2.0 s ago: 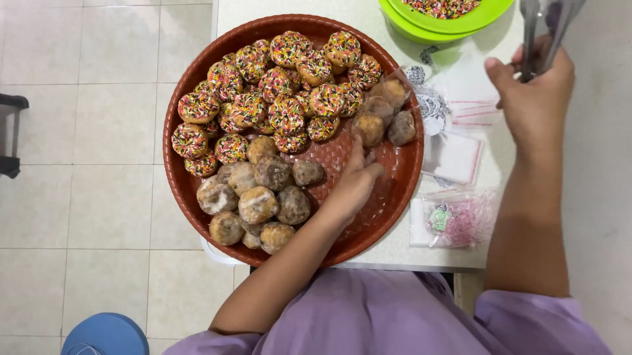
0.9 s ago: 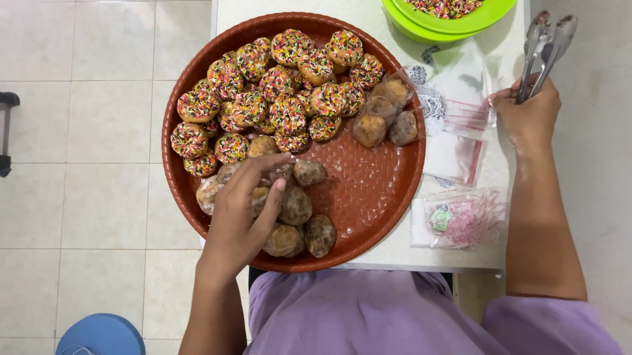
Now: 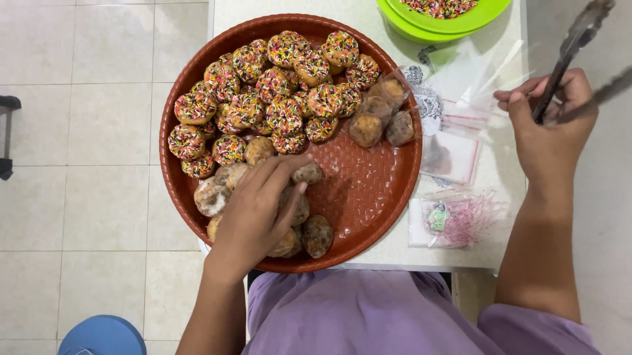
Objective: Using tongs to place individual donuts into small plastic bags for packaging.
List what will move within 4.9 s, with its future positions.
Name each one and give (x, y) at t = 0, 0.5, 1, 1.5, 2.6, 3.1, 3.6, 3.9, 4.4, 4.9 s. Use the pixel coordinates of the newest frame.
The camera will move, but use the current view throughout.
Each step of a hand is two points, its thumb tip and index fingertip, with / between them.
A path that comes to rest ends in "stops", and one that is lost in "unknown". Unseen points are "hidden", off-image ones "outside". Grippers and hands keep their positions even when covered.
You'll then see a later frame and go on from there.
metal tongs: (578, 69) (431, 141) (440, 114) (456, 102) (391, 170) (382, 171) (385, 173) (391, 175) (398, 161) (395, 166)
small clear plastic bag: (478, 81) (364, 170) (356, 168) (353, 159) (356, 168) (357, 171) (362, 175) (364, 175) (366, 162) (368, 161)
left hand: (301, 187)/(310, 162) (368, 178)/(358, 129) (346, 162)/(339, 141) (348, 164)/(337, 135) (345, 172)/(348, 156) (336, 155)/(346, 152) (342, 154)/(338, 183) (348, 157)/(329, 154) (343, 178)/(349, 138) (342, 178)/(352, 133)
right hand: (518, 90)/(539, 97) (388, 173)/(408, 164) (381, 155)/(400, 142) (426, 127)/(419, 131) (405, 180)/(391, 169) (392, 182)/(382, 158) (399, 184)/(393, 158) (398, 187)/(392, 161) (406, 170)/(402, 148) (399, 174)/(390, 159)

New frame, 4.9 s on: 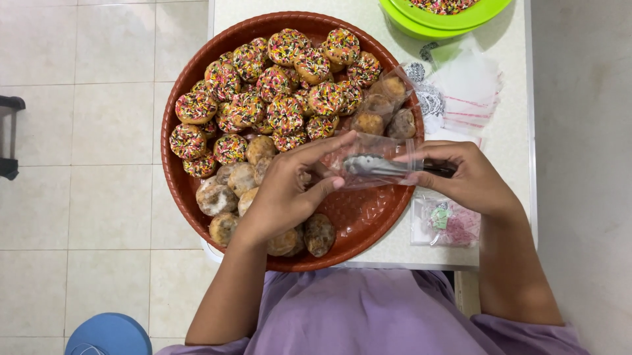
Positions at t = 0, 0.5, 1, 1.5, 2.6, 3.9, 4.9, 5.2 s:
metal tongs: (397, 167) (393, 161) (394, 168) (391, 158) (405, 146) (369, 159) (386, 162) (392, 164)
small clear plastic bag: (370, 163) (371, 168) (372, 166) (368, 162) (310, 151) (269, 150) (276, 148) (276, 148)
sugar-glazed donut ball: hidden hidden hidden hidden (309, 173) (327, 167) (349, 162) (356, 163)
left hand: (344, 180)/(353, 134) (344, 186)/(356, 139) (349, 186)/(358, 138) (344, 167)/(360, 134) (306, 148)/(308, 136) (236, 149)/(239, 141) (246, 147)/(249, 139) (247, 147)/(249, 139)
right hand: (402, 175)/(393, 160) (408, 172)/(399, 161) (399, 178)/(391, 158) (392, 172)/(392, 148) (411, 165)/(409, 131) (382, 165)/(365, 140) (399, 173)/(394, 147) (407, 177)/(401, 148)

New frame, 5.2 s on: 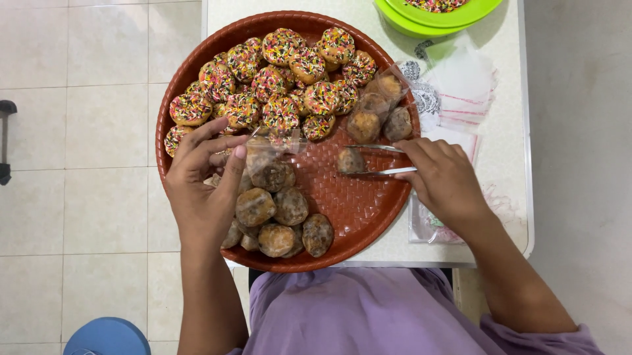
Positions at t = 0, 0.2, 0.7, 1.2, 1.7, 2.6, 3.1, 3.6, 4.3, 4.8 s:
metal tongs: (387, 161) (363, 159) (354, 160) (377, 161) (379, 158) (412, 143) (402, 145) (396, 146) (393, 149) (393, 150)
small clear plastic bag: (271, 147) (272, 147) (271, 147) (281, 151) (304, 158) (319, 150) (320, 149) (326, 153) (334, 155) (335, 154)
sugar-glazed donut ball: (351, 161) (324, 158) (311, 158) (337, 161) (340, 159) (362, 139) (345, 145) (338, 153) stops
left hand: (241, 146)/(243, 137) (242, 147)/(243, 138) (238, 147)/(241, 138) (253, 149)/(257, 138) (280, 152)/(284, 140) (285, 147)/(287, 135) (286, 145)/(287, 131) (306, 158)/(303, 125) (313, 163)/(318, 126) (327, 167)/(288, 100)
right hand: (403, 174)/(396, 145) (375, 175)/(371, 145) (364, 174)/(363, 146) (398, 171)/(388, 143) (399, 169)/(393, 142) (411, 158)/(424, 129) (401, 161)/(416, 135) (401, 158)/(408, 132) stops

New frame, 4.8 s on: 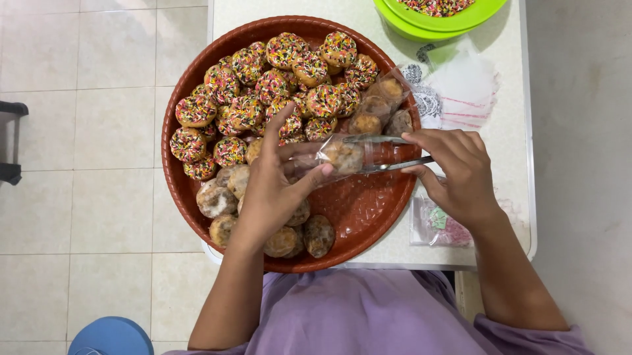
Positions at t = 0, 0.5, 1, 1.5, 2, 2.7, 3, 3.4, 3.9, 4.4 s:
metal tongs: (395, 154) (381, 158) (379, 158) (426, 140) (408, 132) (413, 121) (397, 119) (419, 111) (458, 109) (437, 118)
small clear plastic bag: (338, 158) (344, 162) (345, 163) (322, 156) (318, 152) (340, 158) (349, 156) (369, 152) (398, 142) (404, 143)
sugar-glazed donut ball: (343, 156) (330, 164) (328, 165) (311, 161) (318, 152) (333, 165) (344, 164) (369, 161) (394, 148) (402, 148)
left hand: (330, 170)/(291, 105) (347, 170)/(313, 103) (345, 172)/(315, 111) (321, 169)/(303, 127) (324, 165)/(303, 122) (352, 176)/(342, 147) (363, 176)/(348, 137) (386, 172)/(364, 114) (383, 173)/(367, 121) (374, 195)/(370, 157)
right hand: (405, 164)/(407, 137) (393, 168)/(394, 141) (393, 167)/(392, 140) (433, 160)/(435, 122) (434, 135)/(387, 127) (359, 159)/(371, 120) (356, 179)/(366, 125) (379, 161)/(390, 115) (403, 143)/(423, 104) (410, 142)/(431, 132)

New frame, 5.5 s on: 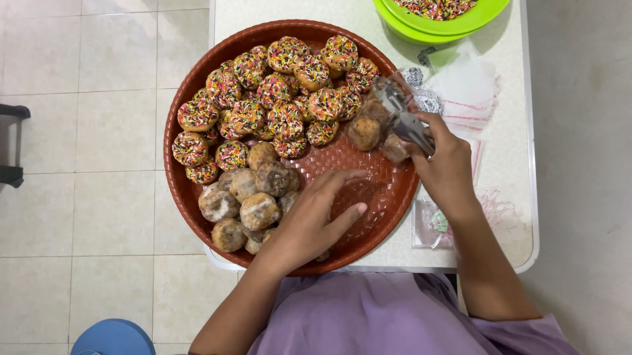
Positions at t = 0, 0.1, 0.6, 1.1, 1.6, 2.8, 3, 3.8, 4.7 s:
metal tongs: (405, 118) (402, 119) (411, 120) (463, 109) (533, 83) (506, 72) (511, 72) (573, 77) (471, 114)
small clear plastic bag: hidden hidden hidden (468, 86) (468, 86) (461, 88) (462, 88) (465, 91) (360, 189)
left hand: (365, 206)/(363, 171) (364, 206)/(362, 171) (365, 206)/(365, 174) (358, 190)/(353, 170) (359, 175)/(366, 158) (298, 212)/(308, 185) (299, 208)/(307, 183) (330, 211)/(337, 177) (355, 176)/(356, 176)
right hand: (407, 143)/(417, 117) (403, 139)/(411, 113) (395, 142)/(413, 117) (414, 136)/(438, 107) (482, 104)/(492, 100) (498, 103)/(503, 90) (503, 104)/(505, 89) (497, 94)/(525, 94) (412, 140)/(427, 137)

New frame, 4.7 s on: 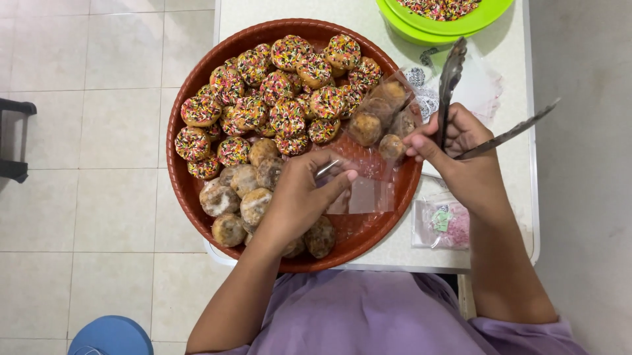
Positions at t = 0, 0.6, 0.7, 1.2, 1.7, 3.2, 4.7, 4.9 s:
metal tongs: (472, 113) (436, 144) (453, 138) (442, 153) (417, 170) (418, 170) (410, 169) (411, 164)
small clear plastic bag: (360, 185) (353, 175) (356, 173) (362, 167) (364, 171) (359, 176) (374, 169) (379, 165)
left hand: (356, 172)/(357, 173) (340, 163)/(342, 155) (339, 164)/(337, 156) (348, 172)/(333, 147) (351, 174)/(342, 159) (354, 172)/(352, 160) (346, 178)/(367, 146) (350, 176)/(365, 141)
right hand: (413, 138)/(427, 135) (381, 183)/(396, 166) (395, 174)/(410, 159) (471, 146)/(414, 146) (423, 186)/(414, 165) (422, 184)/(409, 170) (415, 191)/(412, 154) (414, 182)/(414, 147)

